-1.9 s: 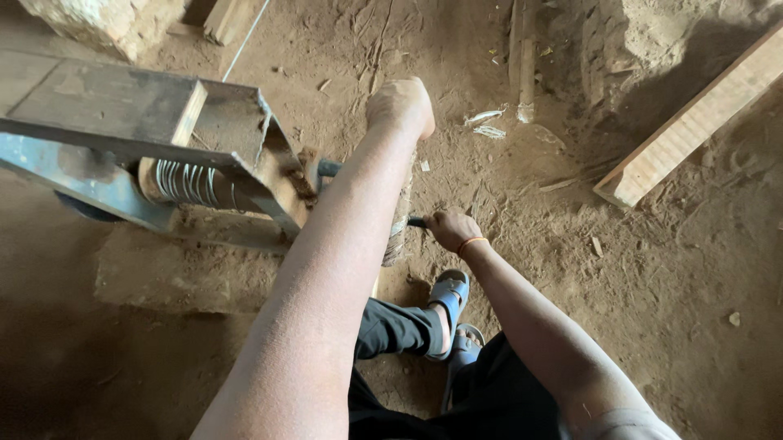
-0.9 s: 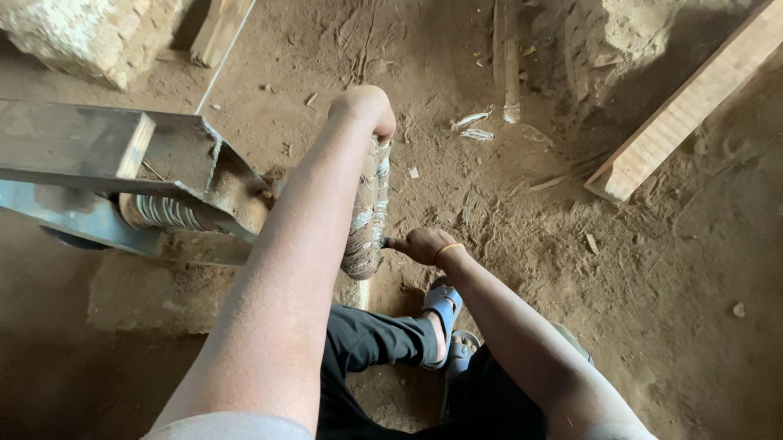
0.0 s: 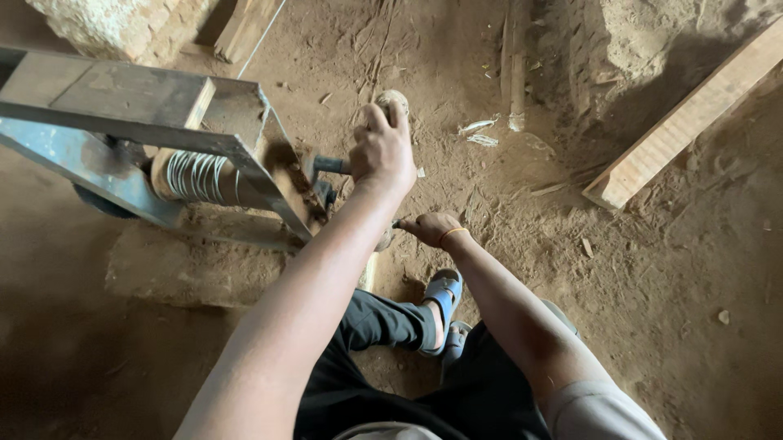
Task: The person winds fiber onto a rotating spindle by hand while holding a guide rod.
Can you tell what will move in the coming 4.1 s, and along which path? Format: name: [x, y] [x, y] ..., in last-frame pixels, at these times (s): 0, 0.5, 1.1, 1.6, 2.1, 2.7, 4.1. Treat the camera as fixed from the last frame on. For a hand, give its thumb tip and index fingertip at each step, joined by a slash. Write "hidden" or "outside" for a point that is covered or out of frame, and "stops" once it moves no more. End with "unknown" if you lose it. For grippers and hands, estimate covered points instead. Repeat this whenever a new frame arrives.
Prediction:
left hand: [387, 160]/[391, 101] [390, 147]/[387, 92] [396, 137]/[385, 89] [396, 124]/[385, 96] [402, 117]/[386, 102] [402, 113]/[391, 111] [397, 131]/[390, 86]
right hand: [398, 224]/[424, 237] [400, 229]/[421, 240] [398, 231]/[420, 247] [401, 239]/[421, 250] [400, 247]/[425, 257] [399, 252]/[426, 259] [403, 254]/[427, 260]

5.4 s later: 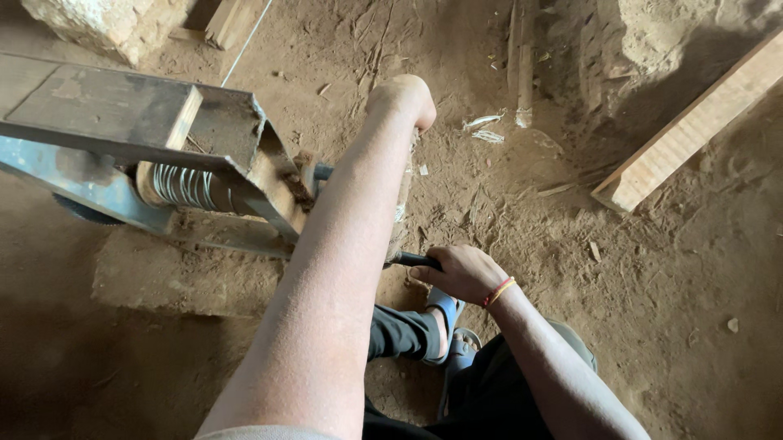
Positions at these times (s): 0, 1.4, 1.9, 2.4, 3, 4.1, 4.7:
left hand: [411, 123]/[406, 119] [413, 121]/[407, 124] [414, 125]/[410, 129] [417, 122]/[411, 122] [421, 126]/[414, 128] [417, 89]/[410, 77] [404, 127]/[394, 99]
right hand: [414, 273]/[435, 271] [444, 266]/[456, 264] [450, 260]/[455, 254] [475, 224]/[459, 232] [381, 268]/[372, 233] [370, 254]/[370, 232] [372, 235]/[371, 233]

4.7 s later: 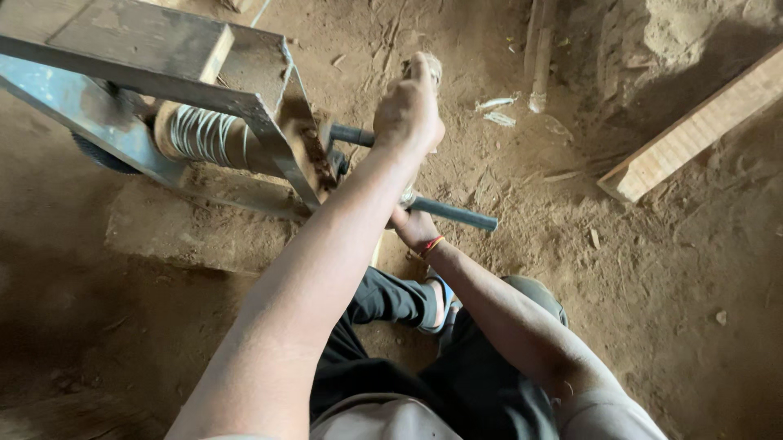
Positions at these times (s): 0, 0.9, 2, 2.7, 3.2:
left hand: [424, 92]/[417, 64] [437, 82]/[422, 69] [441, 91]/[430, 86] [443, 96]/[429, 93] [501, 88]/[485, 67]
right hand: [383, 200]/[381, 201] [405, 176]/[398, 193] [390, 243]/[400, 185] [381, 244]/[384, 193] [369, 240]/[372, 189]

